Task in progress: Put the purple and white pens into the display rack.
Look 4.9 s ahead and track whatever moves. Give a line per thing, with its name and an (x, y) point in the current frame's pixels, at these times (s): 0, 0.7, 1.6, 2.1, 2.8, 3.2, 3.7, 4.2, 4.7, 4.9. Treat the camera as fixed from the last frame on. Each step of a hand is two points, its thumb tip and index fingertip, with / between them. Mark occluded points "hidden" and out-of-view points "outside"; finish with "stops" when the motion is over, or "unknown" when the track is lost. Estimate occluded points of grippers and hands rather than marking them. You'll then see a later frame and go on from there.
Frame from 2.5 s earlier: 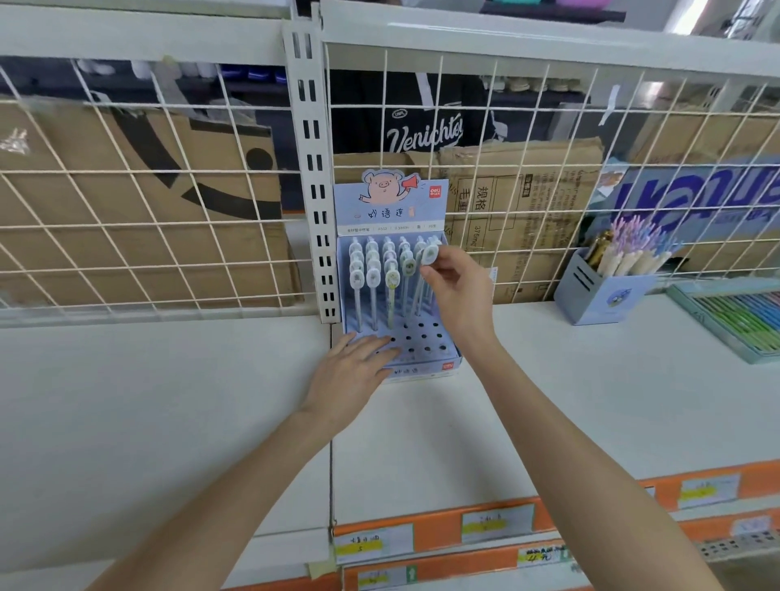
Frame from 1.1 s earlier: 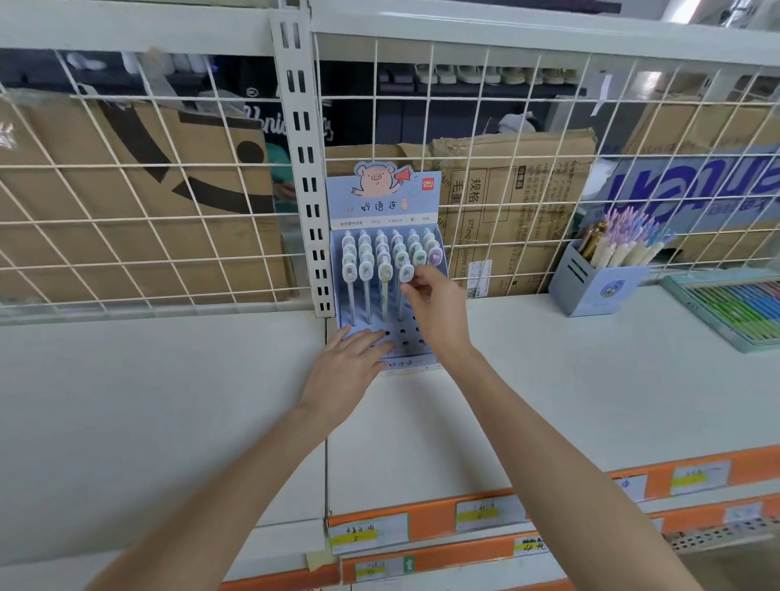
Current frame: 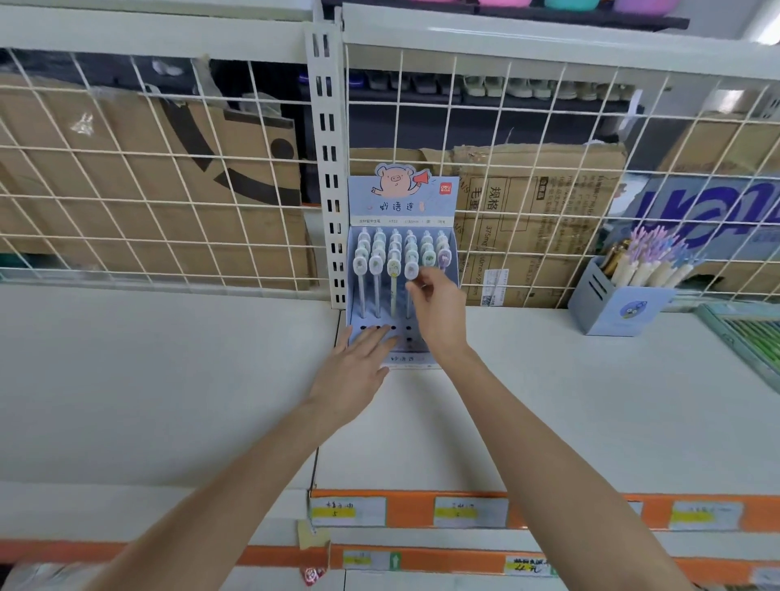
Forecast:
purple pen: hidden hidden outside outside outside outside (226, 242) (397, 261) (414, 271) (425, 273)
left hand: (379, 372)/(387, 347) (379, 357)/(389, 339) outside outside outside outside (219, 242)/(219, 233) (401, 263)/(393, 253) (428, 263)/(421, 219) (427, 265)/(420, 222)
right hand: (414, 283)/(411, 281) (416, 293)/(423, 275) outside outside outside outside/(4, 287) (231, 356)/(243, 317) (358, 368)/(365, 329) (399, 379)/(405, 345) (397, 394)/(405, 356)

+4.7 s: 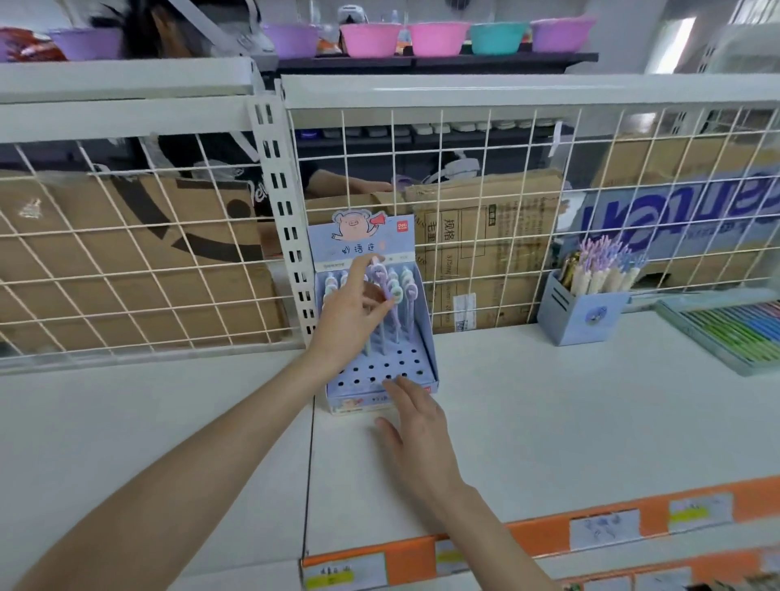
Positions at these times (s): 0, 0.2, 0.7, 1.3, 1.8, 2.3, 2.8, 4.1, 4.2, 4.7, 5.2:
purple pen: (381, 310) (393, 310) (408, 318) (406, 318) (397, 321) stops
left hand: (394, 300)/(381, 259) (394, 302)/(381, 262) (404, 309)/(393, 283) (400, 315)/(408, 289) (402, 304)/(392, 289) (402, 310)/(393, 291) (402, 310)/(395, 292) (392, 302)/(387, 301) (393, 301)/(385, 299) (392, 302)/(385, 304) (395, 303)/(392, 288)
right hand: (382, 420)/(384, 384) (382, 436)/(385, 395) (391, 431)/(386, 393) (394, 432)/(385, 393) (393, 431)/(384, 393) (396, 427)/(385, 390) (398, 428)/(385, 390) (396, 447)/(382, 397) (394, 449)/(381, 398) (397, 450)/(381, 396) (397, 438)/(383, 393)

